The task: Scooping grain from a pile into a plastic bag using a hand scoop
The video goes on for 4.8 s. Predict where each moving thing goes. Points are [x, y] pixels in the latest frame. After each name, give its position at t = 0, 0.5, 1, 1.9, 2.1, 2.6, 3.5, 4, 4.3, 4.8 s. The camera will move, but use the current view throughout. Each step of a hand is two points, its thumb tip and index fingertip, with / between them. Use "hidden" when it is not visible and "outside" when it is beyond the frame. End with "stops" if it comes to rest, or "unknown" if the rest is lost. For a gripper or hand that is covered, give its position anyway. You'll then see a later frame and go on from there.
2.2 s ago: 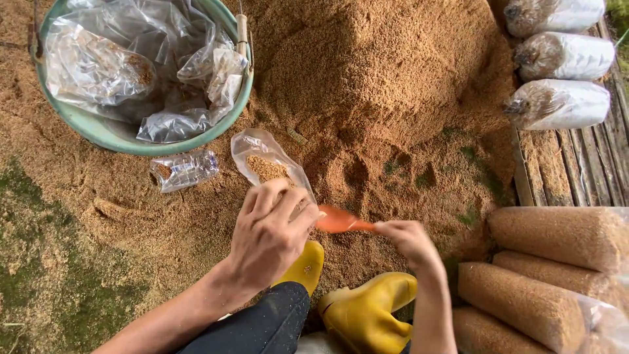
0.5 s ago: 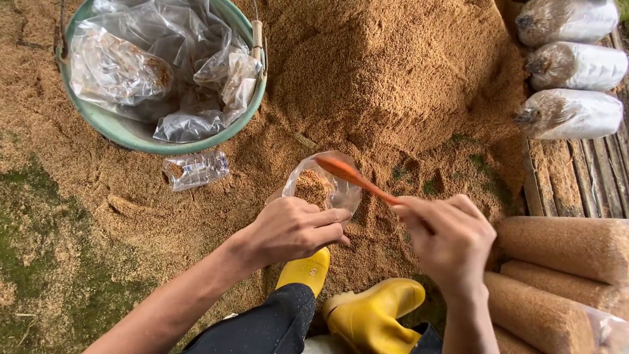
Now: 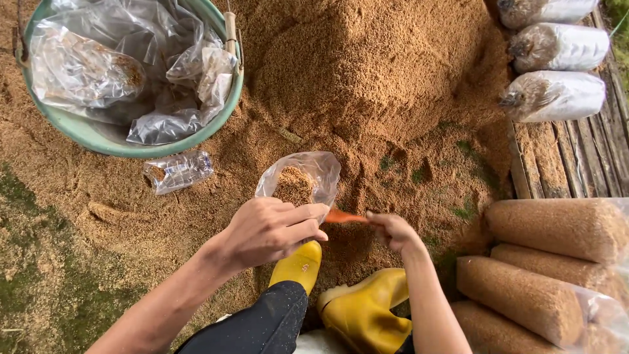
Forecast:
orange plastic scoop: [344, 216] [376, 163] [400, 166] [346, 212] [339, 200] [370, 161] [319, 192] [363, 290] [366, 289] [327, 217]
open clear plastic bag of grain: [299, 183] [300, 182] [299, 182] [295, 183] [295, 188] [297, 185] [302, 189] [286, 314] outside [299, 242]
left hand: [320, 233]/[307, 230] [322, 234]/[310, 231] [322, 231]/[311, 230] [316, 234]/[306, 232] [317, 235]/[304, 234] [319, 236]/[306, 234] [317, 213]/[311, 205] [323, 299]/[321, 269] [360, 318]/[374, 294] [303, 256]/[297, 247]
right hand: [371, 216]/[366, 224] [392, 168]/[391, 171] [434, 171]/[437, 172] [375, 219]/[368, 223] [359, 203]/[355, 207] [387, 169]/[386, 172] [382, 219]/[375, 215] [439, 317]/[450, 304] [427, 300]/[444, 286] [391, 208]/[390, 210]

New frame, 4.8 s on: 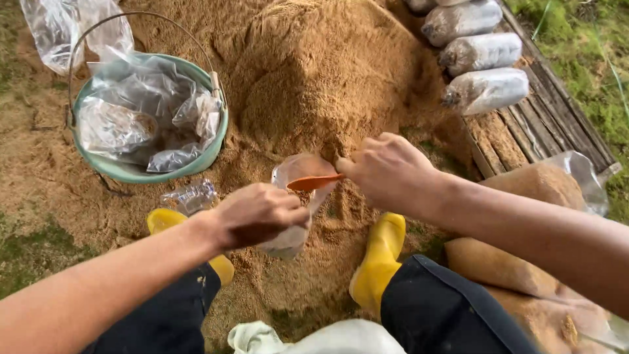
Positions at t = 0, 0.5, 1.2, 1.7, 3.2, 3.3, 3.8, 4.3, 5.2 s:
orange plastic scoop: [316, 182] [316, 160] [340, 180] [363, 150] [365, 172] [375, 158] [385, 148] [321, 174] [367, 145]
open clear plastic bag of grain: [298, 205] [298, 182] [303, 205] [306, 198] [302, 197] [301, 196] [304, 191] stops
left hand: [303, 217]/[298, 213] [289, 211]/[287, 214] [284, 238]/[283, 236] [294, 242]/[294, 222] [288, 231]/[282, 230] [289, 231]/[284, 229] [308, 218]/[302, 219] [299, 207]/[304, 210] [295, 216]/[301, 219]
right hand: [361, 167]/[364, 171] [370, 147]/[357, 152] [363, 182]/[365, 187] [388, 151]/[386, 158] [388, 173]/[389, 180] [394, 159]/[398, 163] [414, 151]/[412, 158] [360, 174]/[366, 172] [388, 147]/[388, 153]

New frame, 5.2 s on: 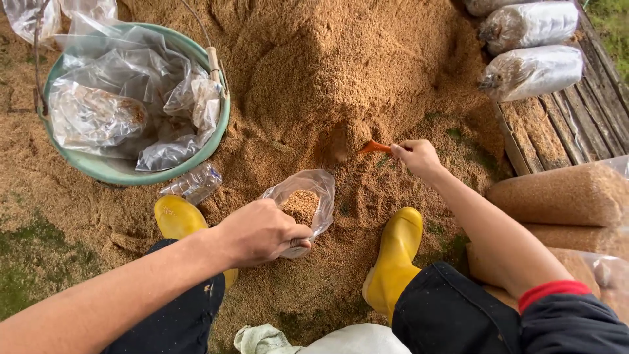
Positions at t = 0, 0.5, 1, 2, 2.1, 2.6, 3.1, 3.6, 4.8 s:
orange plastic scoop: [371, 147] [371, 147] [356, 123] [381, 162] [379, 160] [388, 157] [335, 182] [379, 152] [377, 134]
left hand: [296, 237]/[302, 239] [299, 226]/[306, 228] [292, 228]/[306, 227] [300, 238]/[304, 235] [308, 238]/[307, 235] [318, 222]/[336, 215] [321, 221]/[329, 217] [307, 226]/[325, 220] [304, 225]/[328, 214]
right hand: [394, 148]/[394, 154] [411, 145]/[412, 152] [399, 129]/[399, 133] [400, 175]/[395, 174] [400, 170]/[391, 172] [416, 161]/[412, 167] [391, 196]/[384, 193] [396, 172]/[393, 168] [416, 156]/[409, 157]

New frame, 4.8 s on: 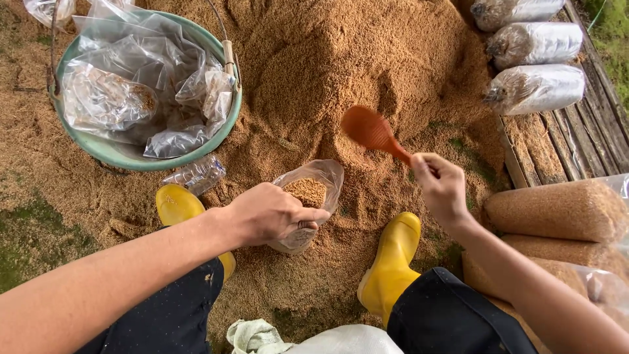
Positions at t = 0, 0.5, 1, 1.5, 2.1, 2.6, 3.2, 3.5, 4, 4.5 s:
orange plastic scoop: [378, 136] [373, 174] [378, 163] [337, 174] [372, 182] [370, 162] [338, 167] [380, 178] [361, 155] [353, 167]
right hand: [416, 158]/[409, 160] [384, 183]/[386, 185] [399, 167]/[400, 171] [380, 184]/[383, 180] [393, 191]/[396, 194] [399, 166]/[398, 170] [386, 174]/[385, 175] [412, 180]/[412, 187] [383, 164]/[382, 168] [389, 169]/[389, 175]

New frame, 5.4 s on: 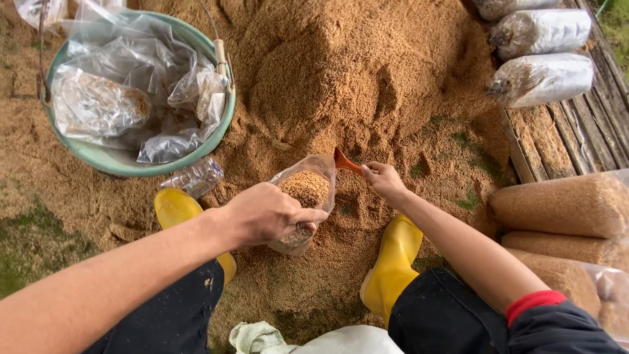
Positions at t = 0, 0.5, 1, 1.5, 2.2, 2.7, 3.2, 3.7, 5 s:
orange plastic scoop: [345, 161] [366, 137] [373, 128] [336, 174] [347, 159] [344, 182] [359, 141] [344, 159] [363, 133]
open clear plastic bag of grain: [304, 199] [300, 198] [299, 199] [291, 204] [291, 202] [292, 199] [289, 201] [290, 200] [292, 194]
left hand: [301, 218]/[322, 211] [299, 219]/[318, 215] [297, 221]/[313, 217] [293, 240]/[303, 237] [295, 224]/[307, 222] [296, 229]/[307, 226] [292, 231]/[300, 231] [293, 222]/[308, 220] [313, 233]/[323, 211]
right hand: [363, 168]/[361, 171] [398, 144]/[394, 150] [412, 143]/[407, 150] [354, 175]/[360, 185] [378, 171]/[381, 170] [372, 182]/[373, 189] [379, 147]/[381, 154] [380, 167]/[381, 166] [389, 141]/[390, 148]

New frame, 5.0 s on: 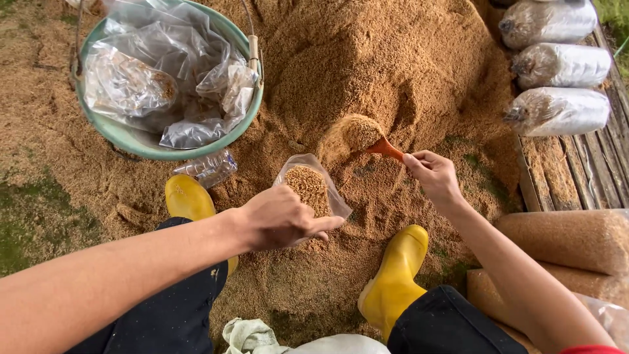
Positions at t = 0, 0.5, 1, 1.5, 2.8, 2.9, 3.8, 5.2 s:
orange plastic scoop: [380, 146] [353, 169] [366, 186] [394, 140] [339, 168] [353, 156] [354, 143] [342, 167]
left hand: [325, 236]/[336, 216] [325, 209]/[342, 196] [324, 223]/[330, 205] [304, 231]/[290, 209] [288, 228]/[276, 230] [287, 226]/[274, 229] [289, 216]/[283, 216] [291, 218]/[279, 216]
right hand: [405, 157]/[405, 164] [389, 177]/[394, 173] [394, 186]/[399, 195] [413, 150]/[415, 157] [361, 173]/[359, 182] [375, 163]/[374, 170] [402, 162]/[402, 166] [389, 175]/[391, 172]

